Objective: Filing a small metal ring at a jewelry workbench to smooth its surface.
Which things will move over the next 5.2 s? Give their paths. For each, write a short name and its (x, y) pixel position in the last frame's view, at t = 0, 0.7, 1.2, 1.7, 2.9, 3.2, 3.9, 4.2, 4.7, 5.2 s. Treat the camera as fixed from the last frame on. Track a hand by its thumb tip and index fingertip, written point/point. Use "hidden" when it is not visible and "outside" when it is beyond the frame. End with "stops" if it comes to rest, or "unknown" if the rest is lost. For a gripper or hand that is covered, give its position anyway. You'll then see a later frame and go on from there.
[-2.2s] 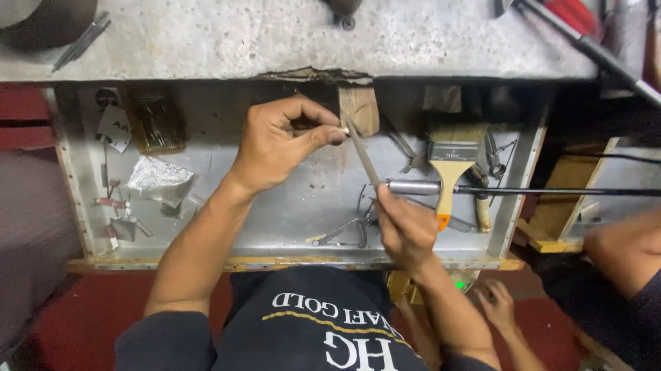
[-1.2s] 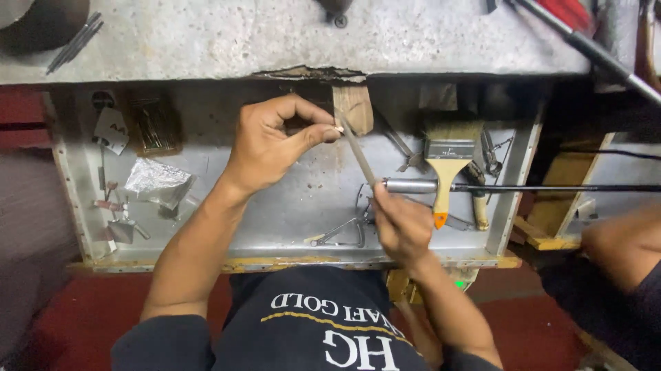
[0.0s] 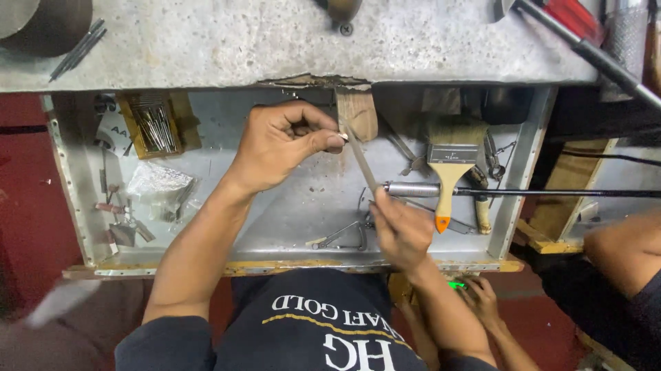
tapered metal hand file: (365, 167) (364, 166) (358, 153) (356, 151) (346, 137) (358, 162) (364, 171) (366, 172) (362, 160) (350, 143)
right hand: (375, 204)/(376, 193) (375, 203)/(374, 193) (379, 193)/(376, 182) (377, 191)/(373, 181) (370, 185)/(369, 172) (371, 195)/(371, 185) (375, 211)/(377, 194) (381, 214)/(379, 201) (384, 203)/(379, 187) (383, 193)/(375, 177)

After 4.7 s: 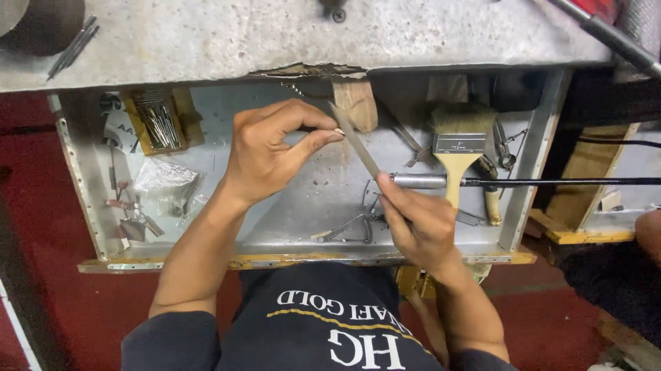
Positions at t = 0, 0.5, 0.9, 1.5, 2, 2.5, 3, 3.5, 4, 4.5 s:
tapered metal hand file: (360, 150) (348, 133) (346, 132) (352, 144) (346, 136) (359, 161) (344, 134) (351, 148) (352, 156) (403, 163)
right hand: (384, 194)/(378, 178) (383, 184)/(374, 167) (381, 185)/(373, 170) (376, 191)/(372, 174) (373, 184)/(369, 169) (374, 201)/(371, 184) (370, 185)/(367, 167) (363, 189)/(365, 178) (360, 195)/(363, 182) (401, 201)/(411, 186)

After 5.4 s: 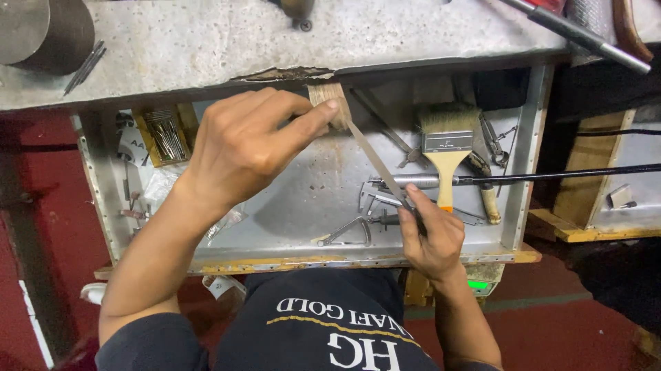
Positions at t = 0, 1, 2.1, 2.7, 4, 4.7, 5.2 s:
tapered metal hand file: (380, 167) (361, 158) (362, 165) (356, 165) (331, 141) (330, 138) (347, 150)
left hand: (324, 105)/(326, 112) (305, 87)/(308, 113) (304, 94)/(307, 121) (320, 111)/(318, 121) (321, 113)/(315, 122) (320, 109)/(318, 121) (323, 109)/(312, 123)
right hand: (403, 210)/(414, 189) (406, 204)/(391, 190) (401, 210)/(393, 198) (395, 209)/(388, 196) (369, 184)/(365, 165) (369, 182)/(364, 163) (393, 188)/(380, 177)

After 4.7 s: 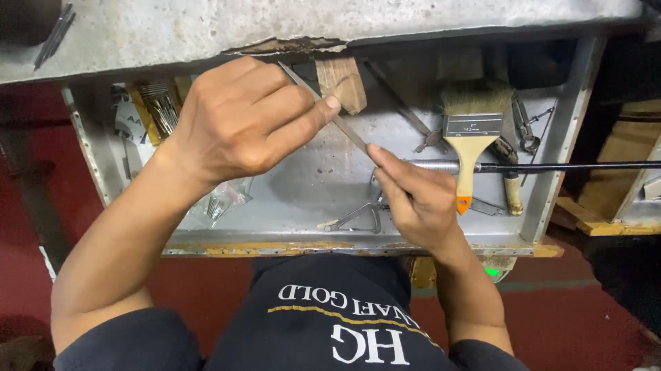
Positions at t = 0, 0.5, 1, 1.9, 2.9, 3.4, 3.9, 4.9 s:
tapered metal hand file: (339, 121) (358, 135) (352, 131) (345, 125) (338, 120) (365, 140) (338, 118) (361, 131)
left hand: (327, 92)/(325, 106) (330, 92)/(317, 108) (324, 93)/(325, 104) (327, 98)/(314, 108) (323, 96)/(321, 104) (331, 100)/(306, 113) (329, 96)/(313, 107) (326, 99)/(311, 109)
right hand: (381, 171)/(377, 150) (408, 179)/(394, 167) (396, 175)/(388, 163) (400, 171)/(384, 158) (382, 169)/(376, 148) (419, 178)/(400, 170) (381, 166)/(377, 147) (413, 173)/(396, 169)

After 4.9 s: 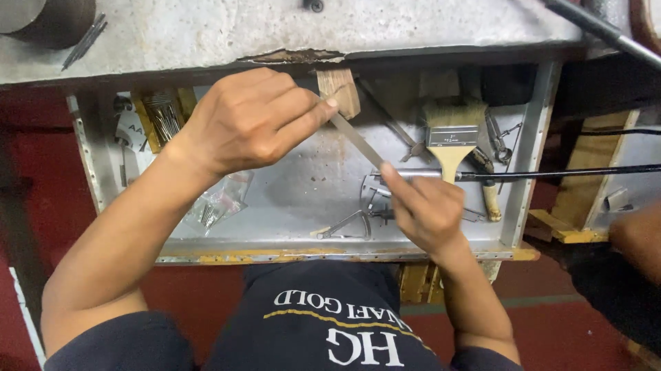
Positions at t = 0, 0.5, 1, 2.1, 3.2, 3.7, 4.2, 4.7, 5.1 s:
tapered metal hand file: (355, 138) (355, 135) (377, 154) (366, 150) (335, 123) (338, 125) (344, 134) (347, 137) (365, 152)
left hand: (329, 101)/(315, 110) (327, 98)/(313, 110) (330, 100)/(307, 114) (316, 89)/(309, 117) (315, 102)/(333, 105) (311, 111)/(340, 107) (322, 103)/(331, 103) (320, 97)/(331, 102) (325, 103)/(330, 107)
right hand: (403, 177)/(388, 171) (395, 175)/(388, 164) (416, 190)/(408, 188) (408, 187)/(398, 181) (374, 166)/(369, 155) (385, 168)/(371, 158) (380, 180)/(377, 169) (383, 194)/(385, 175) (401, 189)/(397, 187)

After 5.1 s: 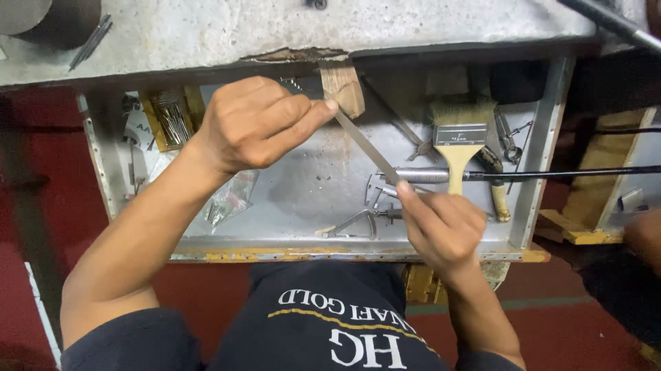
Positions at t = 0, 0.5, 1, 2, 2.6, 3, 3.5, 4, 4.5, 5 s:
tapered metal hand file: (369, 149) (349, 132) (346, 131) (344, 123) (337, 121) (338, 119) (341, 119) (336, 115) (356, 135) (334, 118)
right hand: (406, 187)/(401, 185) (384, 177)/(381, 168) (380, 183)/(382, 165) (386, 165)/(378, 159) (369, 173)/(373, 159) (372, 170)/(372, 157) (381, 162)/(371, 155) (369, 169)/(367, 147) (404, 182)/(386, 171) (365, 176)/(365, 151)

